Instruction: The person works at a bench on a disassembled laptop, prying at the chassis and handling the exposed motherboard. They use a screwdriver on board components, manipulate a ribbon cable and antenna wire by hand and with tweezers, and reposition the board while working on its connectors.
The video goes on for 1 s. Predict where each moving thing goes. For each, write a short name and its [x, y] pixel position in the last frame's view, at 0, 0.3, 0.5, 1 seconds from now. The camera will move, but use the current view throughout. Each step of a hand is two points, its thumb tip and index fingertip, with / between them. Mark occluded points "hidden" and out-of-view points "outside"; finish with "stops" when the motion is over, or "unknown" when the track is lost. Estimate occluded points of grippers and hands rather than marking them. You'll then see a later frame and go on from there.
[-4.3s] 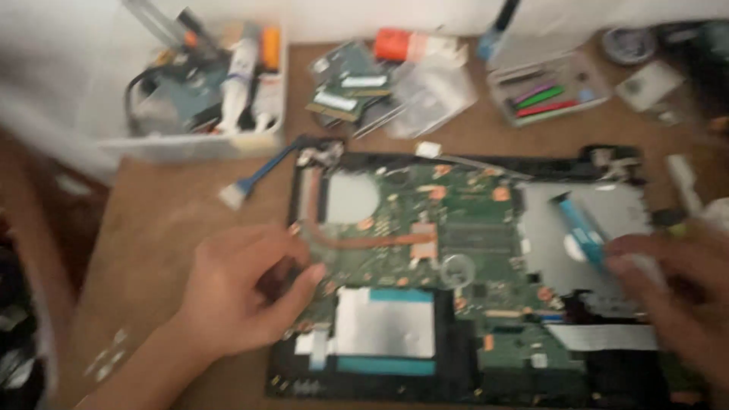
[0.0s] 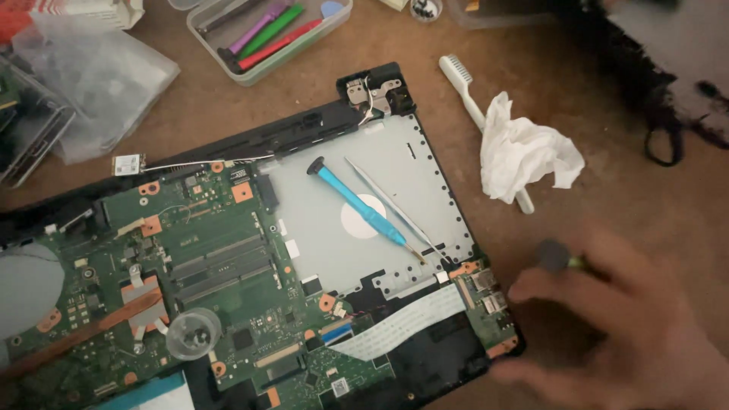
green screwdriver with black cap: [576, 263] [569, 250] [584, 244] [548, 261]
right hand: [496, 369]/[522, 290] [474, 363]/[531, 295] [492, 330]/[543, 299] [478, 326]/[534, 311]

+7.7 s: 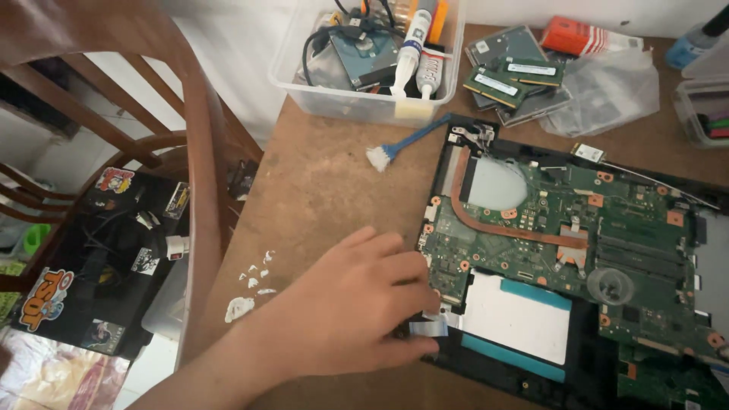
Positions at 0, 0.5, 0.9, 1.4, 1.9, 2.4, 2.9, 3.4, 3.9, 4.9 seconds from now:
green screwdriver with black cap: hidden outside [679, 366] outside [705, 352] [711, 354] [700, 349] [704, 352] outside outside
short white ribbon cable with blue ends: [428, 328] [492, 332] [553, 336] [643, 342] [621, 363] [614, 366] [607, 361] [604, 362] outside outside
left hand: [435, 348]/[423, 311] [451, 328]/[428, 325] [534, 371]/[526, 365] [622, 337]/[621, 341] [606, 362]/[613, 366] [600, 365]/[611, 368] [591, 355]/[584, 354] [582, 353]/[567, 360] [547, 317]/[540, 311] [485, 253]/[477, 248]

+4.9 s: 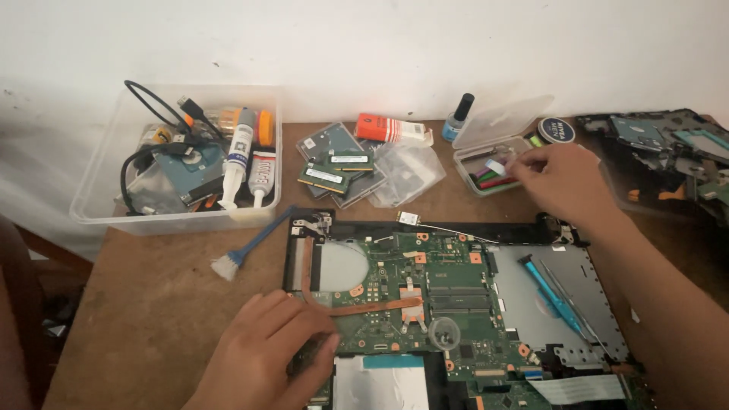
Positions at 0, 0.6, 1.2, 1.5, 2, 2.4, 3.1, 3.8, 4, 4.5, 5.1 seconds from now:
green screwdriver with black cap: [538, 143] [640, 257] [671, 346] [694, 364] [667, 364] [652, 356] [715, 390] outside [693, 400] [687, 399] outside
small green USB port board: [642, 405] [642, 405] [642, 405] [642, 405] hidden hidden [628, 390] [627, 377] [628, 375] [628, 378] [626, 406]
left hand: [336, 338]/[330, 334] [333, 339]/[332, 332] [326, 335]/[327, 328] [416, 400]/[409, 375] outside/[548, 374] outside/[549, 372] [584, 382]/[566, 366] [588, 332]/[582, 355] [609, 347]/[591, 364] [633, 354]/[596, 359] [548, 266]/[545, 274]
right hand: [509, 161]/[508, 172] [606, 299]/[599, 296] [632, 396]/[613, 371] [637, 398]/[640, 396] [627, 381]/[633, 379] [632, 387]/[642, 398] [653, 407]/[653, 396] [633, 406]/[642, 397] [633, 397]/[640, 393] [635, 394]/[636, 390] outside/[703, 403]

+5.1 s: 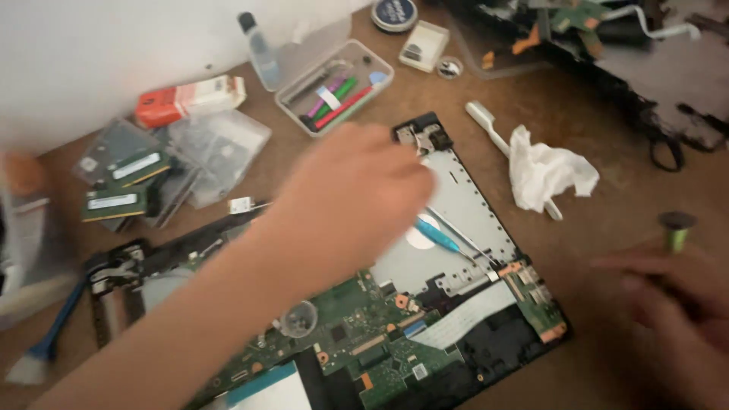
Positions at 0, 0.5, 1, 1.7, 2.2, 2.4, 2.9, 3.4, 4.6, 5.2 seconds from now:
green screwdriver with black cap: [677, 243] [512, 157] [502, 130] [508, 163] [514, 188] stops
blue screwdriver: [435, 235] [435, 235] [435, 235] [429, 242] [441, 254] [450, 252] [450, 247] [446, 258] stops
thin metal pry tool: [460, 233] [460, 233] [460, 233] [453, 211] [631, 207] [687, 267] [578, 332] [551, 330] [529, 327] [526, 325]
white toothbrush: [511, 157] [511, 157] [516, 109] [531, 125] stops
crumpled white tissue: [547, 171] [547, 171] [557, 103] stops
left hand: [406, 193]/[402, 206] [335, 247]/[340, 239] [357, 230]/[391, 202] [395, 216]/[398, 215] [402, 245]/[412, 242] [400, 248]/[414, 244] [398, 243]/[408, 253] [410, 258]/[404, 271] [412, 257]/[410, 268] [407, 251]/[410, 268]
right hand: [631, 282]/[603, 264] [497, 200]/[485, 192] [523, 153]/[522, 151] [468, 217]/[481, 213] [616, 206]/[624, 172] [664, 289]/[657, 259] [580, 350]/[625, 384] [549, 337]/[582, 368] [525, 335]/[545, 358] [529, 332]/[528, 353]

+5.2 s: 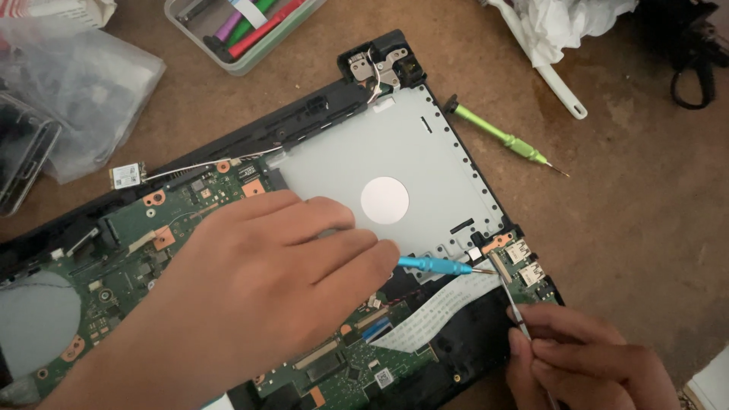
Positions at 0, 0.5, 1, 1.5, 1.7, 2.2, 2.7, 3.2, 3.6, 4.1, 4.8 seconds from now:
blue screwdriver: [418, 263] [416, 261] [417, 260] [416, 258] [405, 246] [397, 244] [414, 258] [411, 252] [356, 179] [368, 187] [364, 187]
thin metal pry tool: [525, 331] [551, 345] [534, 343] [535, 335] [550, 355] [559, 343] [566, 342] [565, 345] [592, 261] [549, 170] [500, 138]
left hand: [365, 237]/[370, 261] [358, 242]/[378, 253] [357, 232]/[372, 254] [358, 238]/[377, 253] [353, 237]/[364, 243] [367, 247]/[369, 235] [379, 257]/[383, 248] [380, 257]/[385, 244] [335, 189]/[340, 174] [337, 181]/[332, 184] [337, 190]/[326, 185]
right hand: [520, 320]/[518, 346] [544, 329]/[542, 387] [521, 318]/[541, 346] [534, 315]/[515, 355] [541, 355]/[580, 368] [543, 325]/[581, 363] [528, 316]/[559, 362] [529, 322]/[567, 365] [546, 259]/[560, 236] [517, 163]/[500, 134] [518, 175]/[491, 153]

